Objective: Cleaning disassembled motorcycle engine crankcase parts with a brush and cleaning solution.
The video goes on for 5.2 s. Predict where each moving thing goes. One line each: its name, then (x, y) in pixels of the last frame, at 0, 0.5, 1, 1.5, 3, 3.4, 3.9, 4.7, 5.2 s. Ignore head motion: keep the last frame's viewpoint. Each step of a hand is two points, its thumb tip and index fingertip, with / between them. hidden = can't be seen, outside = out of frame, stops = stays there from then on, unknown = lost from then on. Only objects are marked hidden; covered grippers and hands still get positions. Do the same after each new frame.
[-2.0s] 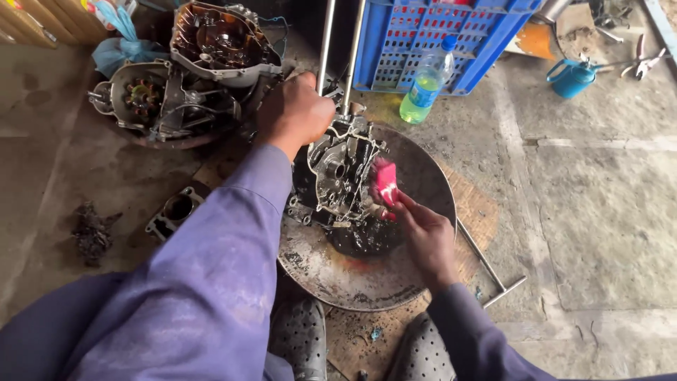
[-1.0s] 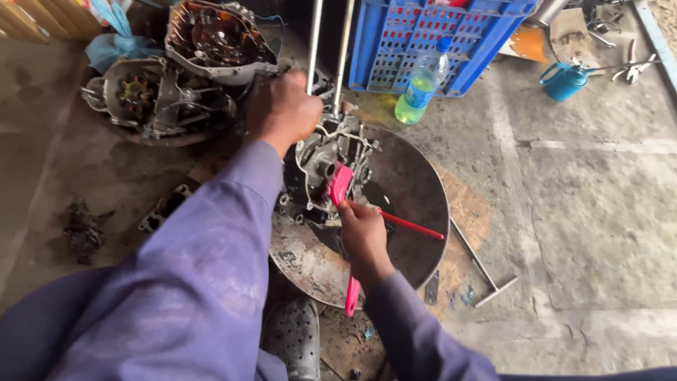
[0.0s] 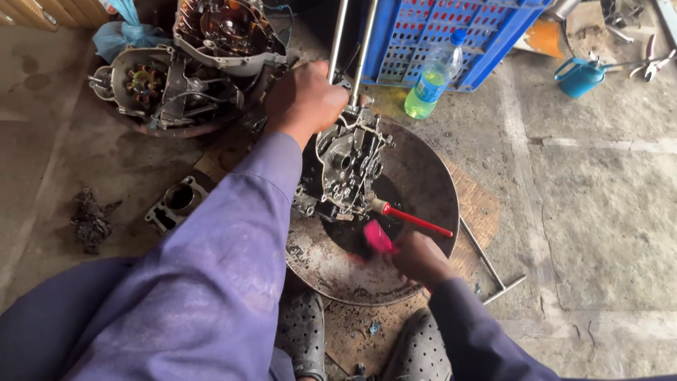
metal crankcase half with long studs: (343, 164) (346, 163) (346, 162) (345, 163) (342, 171) (344, 172) (355, 175) (361, 183) (352, 187)
pink scrub brush: (385, 244) (390, 232) (386, 230) (402, 240) (380, 183) (387, 182) (377, 215) (406, 258) (411, 225)
left hand: (334, 95)/(327, 87) (331, 92)/(327, 85) (334, 90)/(330, 84) (334, 91)/(329, 80) (340, 100)/(330, 97) (333, 103)/(329, 98) (350, 106)/(346, 97) (355, 127)/(340, 119) (338, 133)/(309, 154)
right hand: (394, 260)/(388, 265) (402, 243)/(401, 244) (398, 256)/(398, 241) (419, 260)/(411, 257) (381, 202)/(375, 193) (390, 200)/(374, 202) (386, 232)/(379, 226) (404, 275)/(398, 280) (416, 241)/(416, 248)

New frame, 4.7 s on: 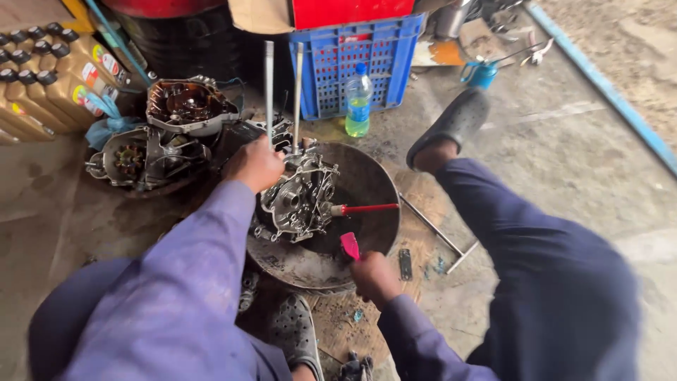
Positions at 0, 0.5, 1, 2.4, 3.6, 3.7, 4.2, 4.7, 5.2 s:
metal crankcase half with long studs: (296, 195) (289, 199) (286, 199) (290, 205) (277, 195) (277, 195) (273, 201) stops
pink scrub brush: (353, 251) (353, 224) (346, 220) (336, 226) (340, 211) (325, 218) (327, 222) (329, 225) (356, 230)
left hand: (279, 153)/(269, 151) (269, 160)/(251, 181) (281, 177)/(262, 180) (296, 184)/(278, 191) (267, 165)/(246, 173) stops
right hand: (354, 265)/(352, 271) (358, 235)/(362, 242) (361, 234)/(354, 233) (342, 234)/(338, 241) (348, 230)/(348, 224) (343, 237)/(342, 227) (343, 234)/(342, 228) (342, 232)/(342, 226) (364, 246)/(361, 244)

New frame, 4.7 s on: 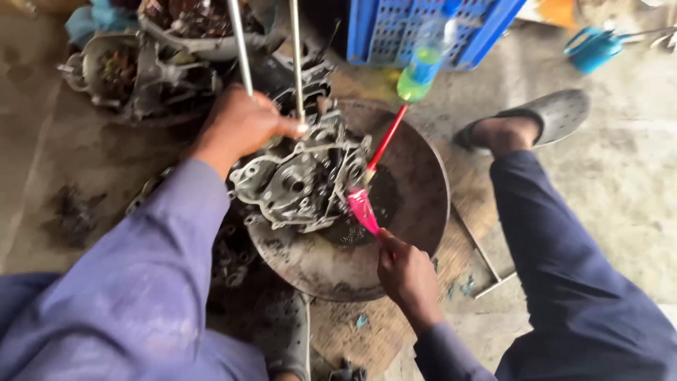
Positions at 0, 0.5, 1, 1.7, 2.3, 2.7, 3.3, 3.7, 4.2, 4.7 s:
metal crankcase half with long studs: (301, 175) (299, 168) (316, 166) (316, 167) (328, 175) (317, 169) stops
pink scrub brush: (368, 218) (399, 227) (373, 221) (382, 195) (372, 208) (374, 204) (362, 218) (382, 218) (391, 216) (366, 228)
left hand: (301, 131)/(274, 127) (297, 125)/(271, 121) (316, 128)/(286, 122) (324, 130)/(278, 132) (340, 136)/(293, 134) (324, 127)/(282, 115) (324, 123)/(281, 113) (317, 119)/(271, 114) (313, 119)/(273, 114) (313, 120)/(277, 117)
right hand: (383, 234)/(384, 222) (406, 252)/(402, 245) (384, 238)/(384, 240) (388, 217)/(387, 202) (376, 221)/(372, 214) (381, 223)/(376, 213) (365, 245)/(363, 236) (391, 231)/(389, 236) (401, 230)/(402, 232) (377, 240)/(373, 244)

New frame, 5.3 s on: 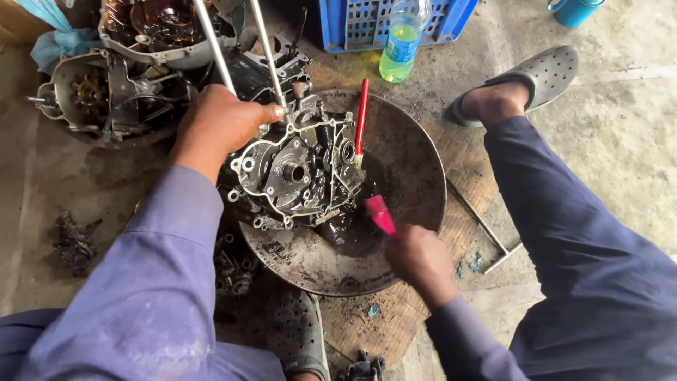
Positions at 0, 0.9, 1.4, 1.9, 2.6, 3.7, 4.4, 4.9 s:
pink scrub brush: (384, 221) (353, 212) (354, 200) (379, 210) (348, 218) (349, 213) (385, 220) (399, 213)
left hand: (278, 114)/(246, 117) (269, 109)/(252, 116) (278, 111)/(247, 117) (263, 108)/(237, 113) (262, 109)/(240, 114) (270, 107)/(250, 113) stops
right hand: (395, 236)/(394, 237) (366, 236)/(364, 213) (364, 233)/(365, 206) (387, 218)/(390, 237) (360, 234)/(359, 213) (361, 233)/(358, 220) (387, 225)/(405, 226) (410, 218)/(422, 219)

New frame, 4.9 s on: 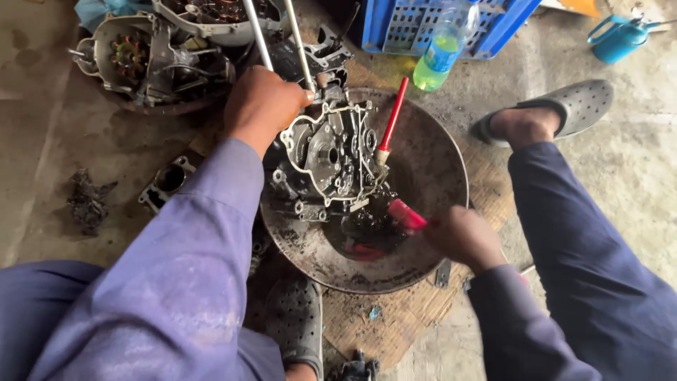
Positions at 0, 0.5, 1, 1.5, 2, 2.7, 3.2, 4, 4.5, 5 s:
pink scrub brush: (415, 221) (356, 207) (352, 206) (368, 195) (353, 196) (392, 208) (385, 165) (358, 143) (347, 202) (350, 194)
left hand: (309, 98)/(290, 101) (317, 98)/(292, 99) (322, 104)/(295, 103) (321, 105)/(297, 101) (329, 102)/(303, 103) (321, 98)/(289, 97) (326, 102)/(304, 103) (324, 96)/(302, 97) (319, 105)/(295, 101) (319, 108)/(295, 102)
right hand: (426, 228)/(436, 231) (371, 217)/(370, 214) (368, 219)/(367, 211) (377, 203)/(378, 196) (371, 210)/(367, 200) (399, 220)/(403, 233) (390, 183)/(386, 161) (362, 188)/(359, 175) (360, 226)/(354, 194) (360, 220)/(362, 223)

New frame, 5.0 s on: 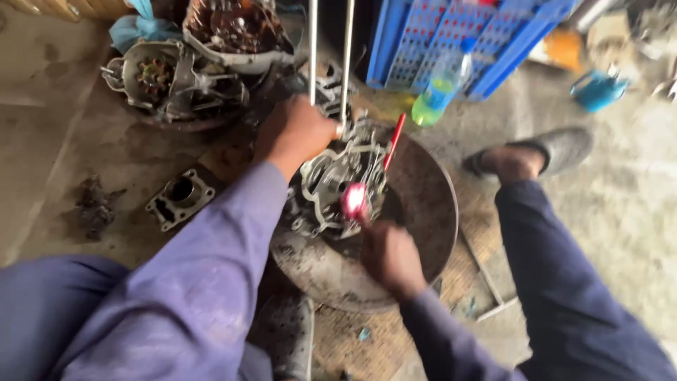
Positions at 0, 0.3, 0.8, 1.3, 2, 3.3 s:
pink scrub brush: (358, 210) (354, 218) (405, 241) (397, 242) (382, 226) (388, 215)
left hand: (336, 128)/(313, 122) (335, 125)/(312, 126) (336, 121)/(314, 122) (331, 117)/(315, 115) stops
right hand: (366, 235)/(367, 238) (370, 241)/(361, 222) (414, 253)/(411, 247) (393, 257)/(395, 254) (383, 242)/(383, 228) (385, 223)/(381, 226)

